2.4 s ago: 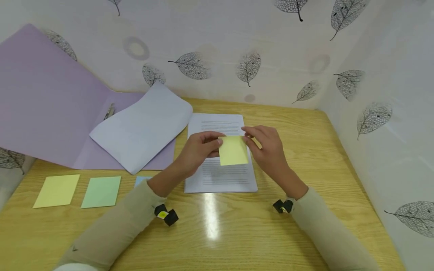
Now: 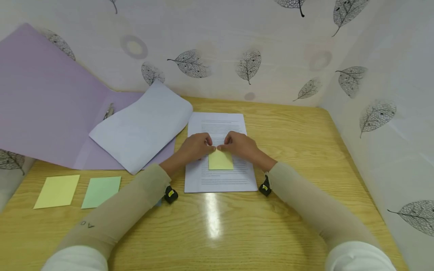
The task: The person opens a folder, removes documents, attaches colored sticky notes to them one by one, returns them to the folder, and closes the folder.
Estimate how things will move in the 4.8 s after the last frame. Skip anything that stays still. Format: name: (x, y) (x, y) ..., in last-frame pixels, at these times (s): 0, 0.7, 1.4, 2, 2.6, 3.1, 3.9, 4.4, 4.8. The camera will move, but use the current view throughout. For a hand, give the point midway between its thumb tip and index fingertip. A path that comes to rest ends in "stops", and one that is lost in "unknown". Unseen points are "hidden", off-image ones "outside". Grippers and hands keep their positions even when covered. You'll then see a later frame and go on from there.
left hand: (212, 147) (210, 146) (160, 121) (103, 117) (105, 118) (119, 112) (192, 132) (224, 151) (239, 156)
right hand: (223, 146) (241, 140) (245, 142) (244, 142) (245, 142) (245, 142) (245, 142) (245, 141) (250, 130)

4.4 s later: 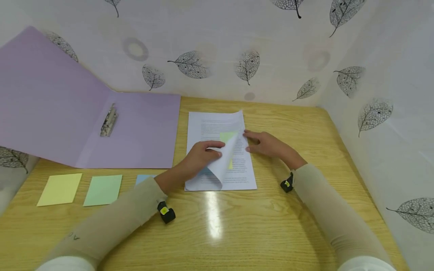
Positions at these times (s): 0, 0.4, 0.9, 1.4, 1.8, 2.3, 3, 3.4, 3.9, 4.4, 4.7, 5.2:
stapled printed document: (219, 151) (219, 151) (219, 151) (219, 151) (220, 151) (221, 152) (219, 141) (216, 141) (212, 142) (215, 138) (220, 135) (224, 134)
left hand: (223, 150) (238, 155) (232, 145) (191, 134) (194, 131) (194, 132) (187, 127) (184, 125) (177, 124) (127, 128) (66, 138) (38, 147)
right hand: (244, 140) (249, 130) (243, 139) (243, 140) (241, 144) (241, 144) (243, 135) (240, 135) (236, 136) (240, 131) (245, 129) (249, 127)

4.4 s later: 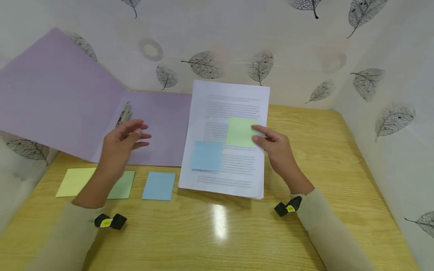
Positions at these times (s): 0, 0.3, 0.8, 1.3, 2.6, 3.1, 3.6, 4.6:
stapled printed document: (226, 139) (231, 135) (235, 134) (234, 135) (248, 144) (248, 146) (246, 150) (245, 151)
purple clip folder: (112, 121) (112, 121) (112, 122) (112, 122) (180, 135) (200, 142) stops
left hand: (142, 126) (84, 133) (59, 142) (60, 135) (155, 156) (175, 167) stops
right hand: (252, 132) (256, 130) (261, 129) (261, 129) (271, 136) (269, 137) (265, 139) (269, 144)

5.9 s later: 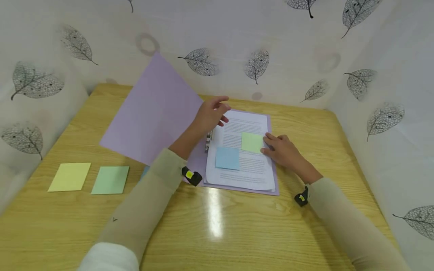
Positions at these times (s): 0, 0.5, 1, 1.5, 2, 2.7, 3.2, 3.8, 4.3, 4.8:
left hand: (229, 102) (211, 111) (211, 116) (208, 128) (208, 132) (209, 139) (208, 145) (207, 146) (188, 126) (104, 124)

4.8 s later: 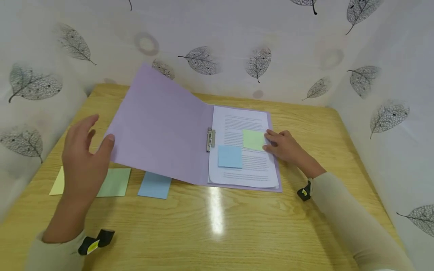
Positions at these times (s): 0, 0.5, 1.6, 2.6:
purple clip folder: (199, 139) (198, 140) (249, 138) (241, 145)
left hand: (105, 126) (118, 133) (238, 168) (229, 151)

